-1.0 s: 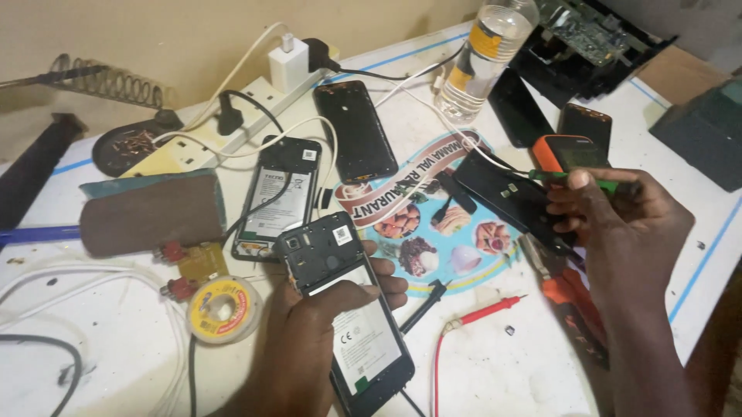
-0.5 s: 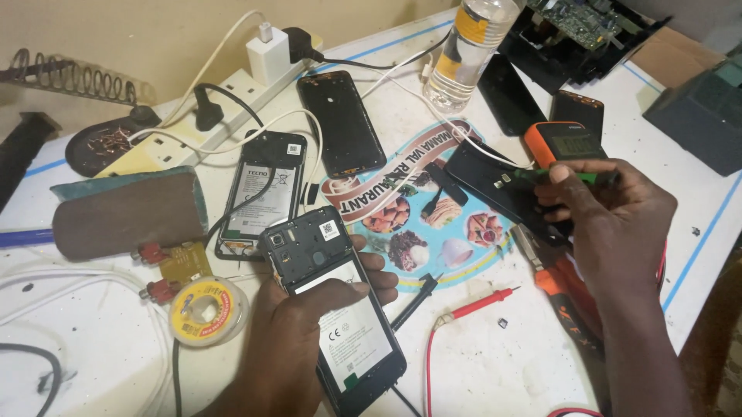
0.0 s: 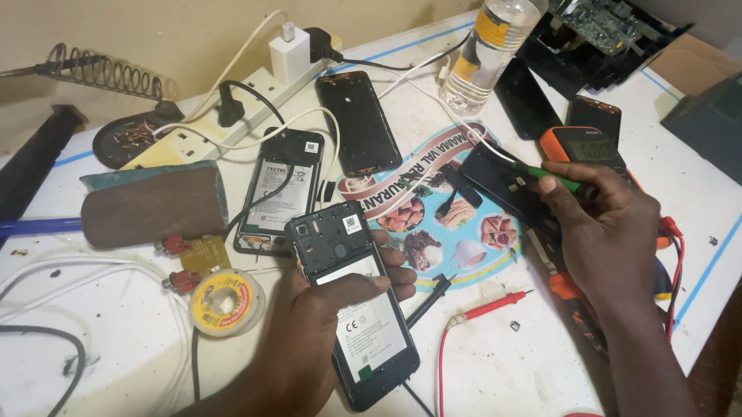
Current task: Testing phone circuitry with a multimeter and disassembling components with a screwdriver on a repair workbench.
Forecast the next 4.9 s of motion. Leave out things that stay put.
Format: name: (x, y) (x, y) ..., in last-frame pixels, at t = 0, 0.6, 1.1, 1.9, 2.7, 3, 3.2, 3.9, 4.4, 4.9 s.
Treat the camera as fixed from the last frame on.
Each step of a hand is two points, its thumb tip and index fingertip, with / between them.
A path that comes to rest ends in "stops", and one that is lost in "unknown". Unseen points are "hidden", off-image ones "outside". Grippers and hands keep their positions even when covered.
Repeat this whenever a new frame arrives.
black phone with exposed battery: (354, 303) (353, 304) (351, 304) (365, 318) stops
green-handled screwdriver: (552, 178) (550, 184) (565, 177) (480, 143) (432, 212) (428, 218) (425, 209) (502, 157) (486, 178) (467, 186)
left hand: (385, 284)/(385, 244) (385, 283)/(387, 247) (384, 282)/(388, 248) (387, 245)/(411, 244) (392, 265)/(407, 244) (389, 268)/(410, 239) (390, 268)/(407, 243) (381, 240)/(399, 218) (380, 239)/(400, 230) (380, 237)/(403, 225)
right hand: (551, 179)/(552, 172) (541, 185)/(539, 172) (561, 176)/(565, 166) (476, 160)/(483, 156) (403, 238)/(400, 222) (405, 233)/(405, 228) (396, 236)/(393, 217) (486, 171)/(476, 154) (473, 171)/(474, 167) (455, 178)/(455, 175)

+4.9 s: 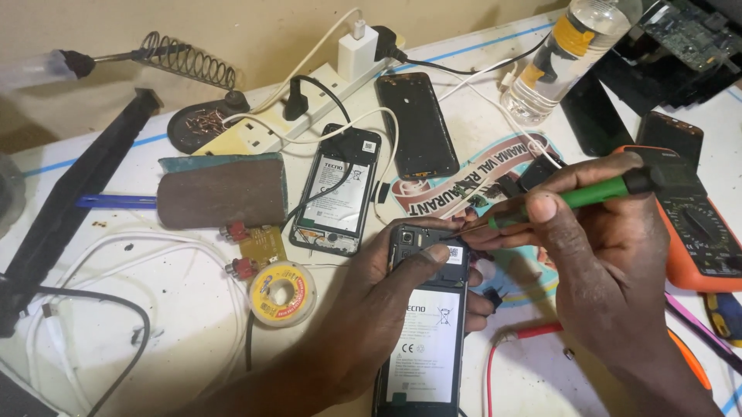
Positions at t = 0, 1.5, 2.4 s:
green-handled screwdriver: (552, 204) (515, 220) (498, 214)
left hand: (448, 247)/(467, 237) (439, 260)/(451, 247) (434, 258)/(441, 242)
right hand: (542, 195)/(537, 191) (525, 237)/(501, 216) (520, 230)/(491, 211)

